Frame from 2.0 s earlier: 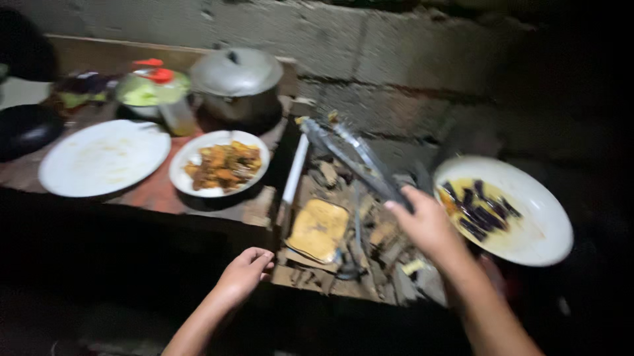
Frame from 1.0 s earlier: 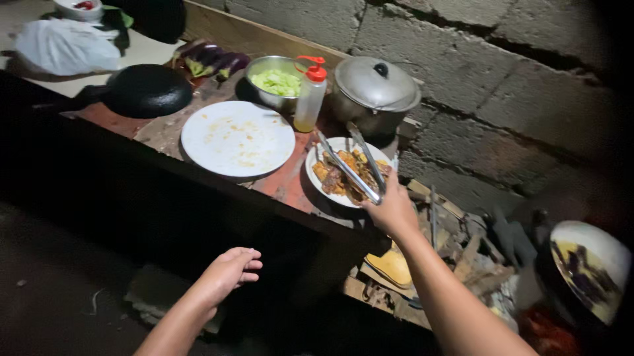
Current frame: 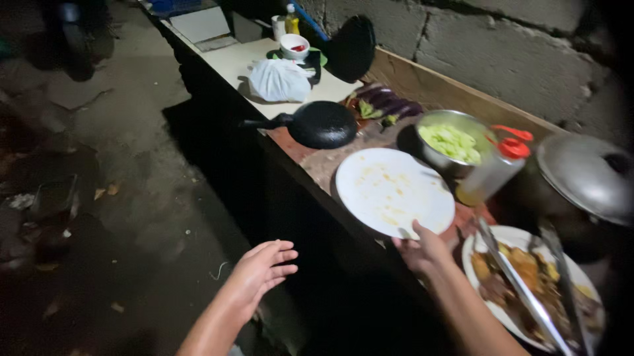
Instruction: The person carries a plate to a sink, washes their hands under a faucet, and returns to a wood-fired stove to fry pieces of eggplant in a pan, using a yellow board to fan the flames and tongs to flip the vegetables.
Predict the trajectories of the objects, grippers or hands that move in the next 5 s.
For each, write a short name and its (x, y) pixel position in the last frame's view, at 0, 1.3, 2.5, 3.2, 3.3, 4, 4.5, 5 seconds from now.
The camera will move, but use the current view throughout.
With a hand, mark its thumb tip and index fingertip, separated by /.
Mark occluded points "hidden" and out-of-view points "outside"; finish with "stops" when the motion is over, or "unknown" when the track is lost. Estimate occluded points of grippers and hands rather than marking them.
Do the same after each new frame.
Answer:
empty white plate with food residue: (394, 193) (196, 22) (179, 9) (222, 56) (222, 57) (192, 2) stops
left hand: (279, 242)/(291, 246) (138, 73)/(150, 82) (179, 24)/(185, 25) (220, 77)/(222, 81) (220, 76)/(222, 80) (243, 27)/(243, 28) (246, 23)/(243, 22) (241, 26)/(248, 24)
right hand: (415, 220)/(407, 222) (233, 52)/(234, 56) (210, 29)/(216, 46) (222, 29)/(221, 33) (222, 29)/(220, 33) outside outside (238, 13)/(240, 19)

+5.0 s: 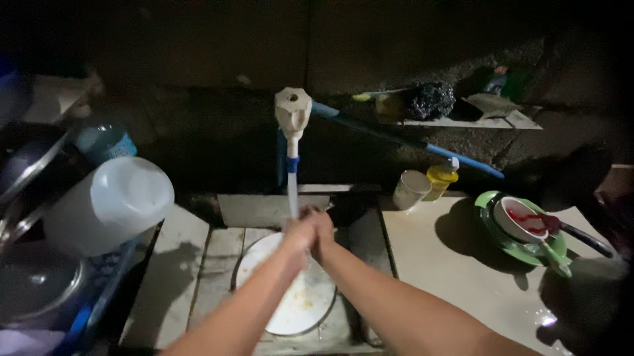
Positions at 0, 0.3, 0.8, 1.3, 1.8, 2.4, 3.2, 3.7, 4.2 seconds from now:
left hand: (319, 218)/(314, 204) (298, 185)/(304, 199) (358, 230)/(314, 207) (297, 217)/(279, 206) (308, 231)/(318, 237) (306, 225)/(305, 219) (286, 210)/(285, 213) (294, 221)/(296, 225) (303, 208)/(305, 205)
right hand: (305, 203)/(298, 208) (287, 204)/(276, 209) (311, 212)/(300, 219) (280, 209)/(275, 214) (307, 219)/(295, 228) (285, 215)/(292, 216) (285, 206)/(274, 209) (289, 210)/(276, 213) (311, 171)/(291, 176)

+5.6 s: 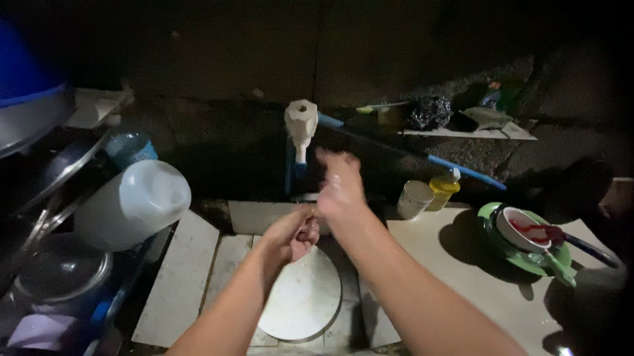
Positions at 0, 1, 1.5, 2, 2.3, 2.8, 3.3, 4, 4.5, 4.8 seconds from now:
left hand: (312, 212)/(306, 218) (320, 257)/(311, 249) (416, 307)/(416, 268) outside outside outside outside outside outside outside
right hand: (305, 170)/(339, 147) (342, 254)/(342, 244) (449, 315)/(442, 298) outside outside outside outside outside outside outside

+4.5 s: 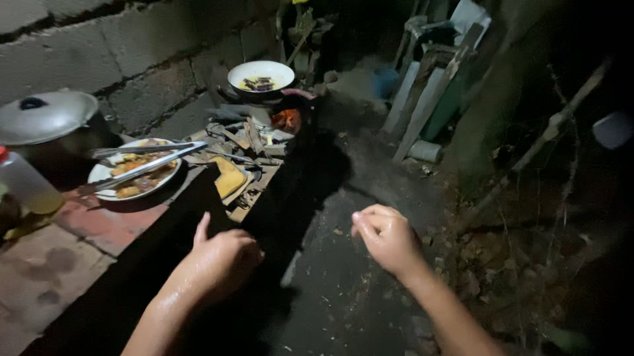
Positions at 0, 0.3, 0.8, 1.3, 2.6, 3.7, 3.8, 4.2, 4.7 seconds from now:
left hand: (256, 263)/(264, 250) (287, 194)/(285, 199) (259, 129)/(263, 144) (213, 126)/(205, 100) (199, 194)/(142, 194) (271, 61)/(257, 83) (259, 61)/(246, 82) (163, 169)/(152, 163) (41, 67)/(24, 67)
right hand: (359, 219)/(359, 229) (367, 214)/(366, 215) (340, 162)/(339, 164) (272, 128)/(266, 119) (258, 141)/(251, 144) (174, 129)/(146, 101) (172, 135)/(136, 118) (180, 112)/(166, 122) (120, 121)/(102, 113)

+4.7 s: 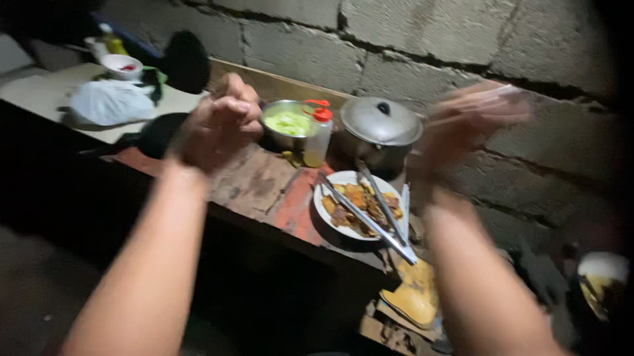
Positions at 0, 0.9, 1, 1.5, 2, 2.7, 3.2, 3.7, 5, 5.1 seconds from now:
yellow rectangular board: (414, 294) (414, 294) (414, 294) (414, 294) (414, 294) (429, 276) (476, 319) outside outside outside
left hand: (261, 114)/(247, 108) (235, 205)/(224, 190) (247, 219)/(236, 204) (320, 284)/(301, 292) outside outside outside outside outside outside
right hand: (332, 176)/(336, 160) (240, 198)/(241, 187) (254, 227)/(251, 222) (312, 293)/(303, 293) (434, 343)/(426, 342) (429, 309)/(425, 312) (468, 354)/(463, 348) outside outside outside

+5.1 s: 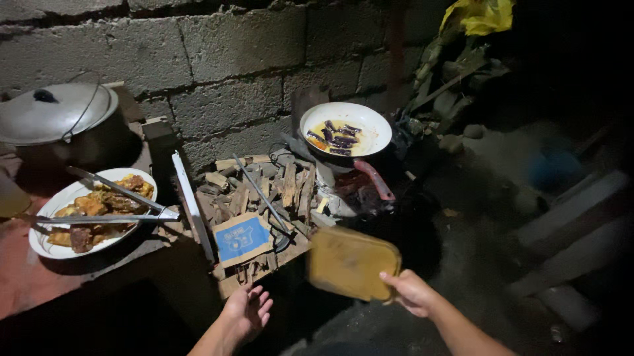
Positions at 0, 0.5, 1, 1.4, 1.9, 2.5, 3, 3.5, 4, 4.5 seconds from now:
yellow rectangular board: (354, 264) (344, 261) (377, 239) (357, 252) (405, 235) (358, 243) (356, 254) (332, 271) (391, 234) (308, 269)
left hand: (250, 285)/(263, 286) (259, 277)/(273, 276) (262, 275)/(275, 274) (259, 275)/(275, 275) (259, 274)/(272, 275) (257, 275)/(271, 275) (256, 269)/(272, 269) (259, 273)/(275, 271) (258, 270)/(274, 270) (250, 261)/(255, 266)
right hand: (391, 271)/(388, 278) (378, 270)/(374, 279) (393, 261)/(388, 263) (377, 275)/(377, 283) (399, 253)/(396, 254) (372, 266)/(368, 267) (390, 267)/(389, 272) (368, 276)/(365, 274) (403, 257)/(400, 257) (340, 275)/(332, 267)

